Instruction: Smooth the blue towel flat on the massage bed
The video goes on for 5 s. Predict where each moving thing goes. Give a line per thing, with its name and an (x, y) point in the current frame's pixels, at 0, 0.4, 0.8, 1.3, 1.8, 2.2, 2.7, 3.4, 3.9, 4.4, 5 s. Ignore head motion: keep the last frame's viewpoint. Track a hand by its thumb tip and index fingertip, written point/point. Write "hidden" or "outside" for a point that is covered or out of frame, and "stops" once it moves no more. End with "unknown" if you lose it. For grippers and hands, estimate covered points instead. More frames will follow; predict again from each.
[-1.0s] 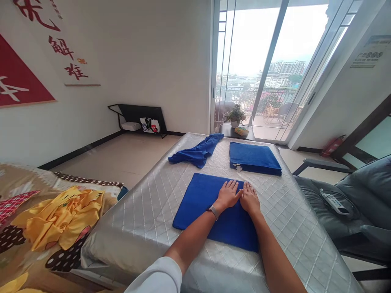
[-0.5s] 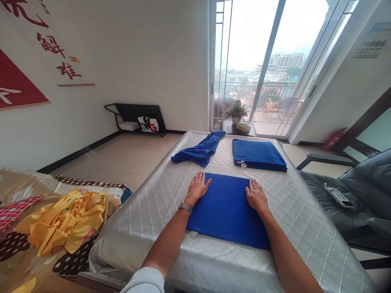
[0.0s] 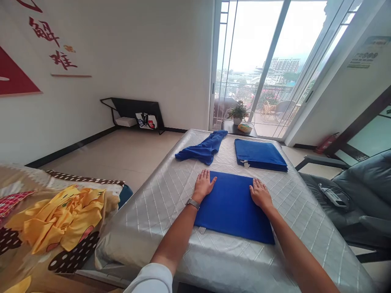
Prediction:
left hand: (216, 178)/(208, 171) (216, 177)/(208, 170) (249, 203)/(245, 188) (217, 193)/(210, 182) (216, 192)/(210, 181) (222, 194)/(215, 183) (256, 216)/(251, 199) (286, 248)/(284, 222) (274, 225)/(270, 208) (283, 228)/(273, 211) (214, 214)/(209, 198)

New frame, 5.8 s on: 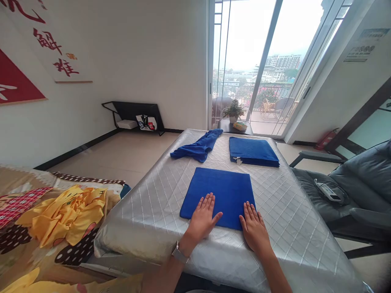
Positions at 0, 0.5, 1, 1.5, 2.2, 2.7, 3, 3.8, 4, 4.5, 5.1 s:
left hand: (222, 214)/(216, 197) (220, 214)/(218, 198) (203, 211)/(198, 195) (202, 208)/(197, 196) (237, 203)/(235, 190) (207, 194)/(202, 183) (207, 193)/(203, 182) (216, 192)/(210, 180) (238, 194)/(234, 182) (215, 181)/(209, 172) (210, 179)/(203, 171)
right hand: (241, 217)/(244, 204) (241, 217)/(243, 204) (242, 217)/(245, 204) (240, 200)/(245, 191) (242, 202)/(245, 192) (242, 201)/(245, 191) (242, 197)/(245, 188) unknown

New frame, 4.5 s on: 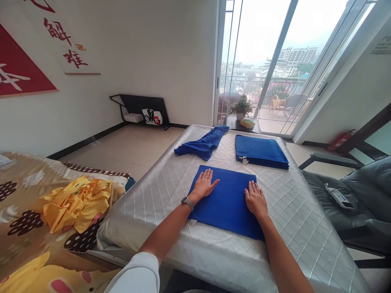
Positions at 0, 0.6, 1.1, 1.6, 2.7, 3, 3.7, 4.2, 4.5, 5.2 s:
left hand: (219, 181)/(213, 171) (214, 178)/(207, 170) (209, 174)/(204, 167) (255, 188)/(257, 183) (213, 174)/(207, 165) (213, 173)/(207, 165) (213, 173)/(207, 165) (215, 174)/(210, 166) (249, 193)/(246, 183) (217, 190)/(212, 178)
right hand: (246, 190)/(250, 182) (246, 182)/(250, 175) (246, 182)/(250, 175) (247, 185)/(249, 176) (247, 182)/(250, 176) unknown

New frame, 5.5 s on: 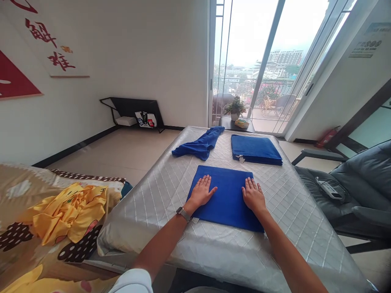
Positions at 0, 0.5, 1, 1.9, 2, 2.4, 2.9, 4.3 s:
left hand: (217, 188)/(211, 178) (215, 187)/(210, 177) (207, 183)/(201, 174) (222, 204)/(220, 189) (211, 204)/(208, 189) (204, 206)/(200, 190) (207, 207)/(203, 191) (212, 215)/(206, 196)
right hand: (244, 189)/(247, 180) (245, 200)/(248, 190) (245, 199)/(248, 189) (245, 200)/(248, 190) (245, 200)/(248, 190) (246, 205)/(248, 193) (245, 215)/(247, 202) (245, 215)/(248, 202)

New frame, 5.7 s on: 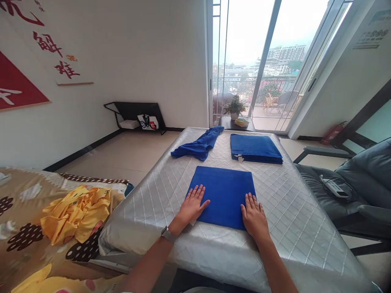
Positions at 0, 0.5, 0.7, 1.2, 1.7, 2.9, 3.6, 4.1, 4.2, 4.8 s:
left hand: (210, 202)/(207, 187) (201, 204)/(196, 189) (200, 205)/(195, 190) (249, 216)/(245, 195) (199, 207)/(193, 192) (217, 185)/(211, 175) (207, 182)/(200, 174) (204, 180)/(198, 171) (208, 180)/(202, 171) (251, 177)/(249, 172)
right hand: (243, 206)/(246, 195) (243, 200)/(247, 189) (242, 191)/(246, 182) (244, 192)/(246, 183) unknown

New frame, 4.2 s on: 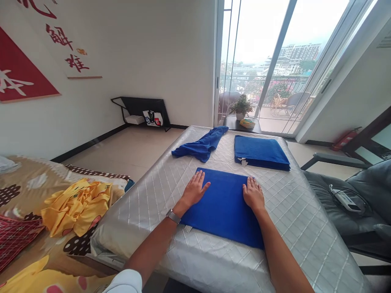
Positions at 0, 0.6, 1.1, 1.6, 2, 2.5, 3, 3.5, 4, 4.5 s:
left hand: (208, 183)/(203, 173) (255, 184)/(253, 177) (231, 182)/(228, 172) (214, 175)/(212, 167) (215, 176)/(211, 168) (209, 172)/(204, 165) (203, 170)/(204, 166) (199, 168)/(202, 167) (200, 167)/(202, 166) (201, 166)/(203, 163)
right hand: (245, 185)/(249, 178) (246, 188)/(248, 178) (246, 185)/(250, 178) (246, 185)/(250, 178) (246, 183)/(251, 177) (247, 184)/(251, 177) (247, 184)/(251, 177) (251, 183)/(253, 177) (255, 181)/(255, 177) (253, 175)/(255, 177)

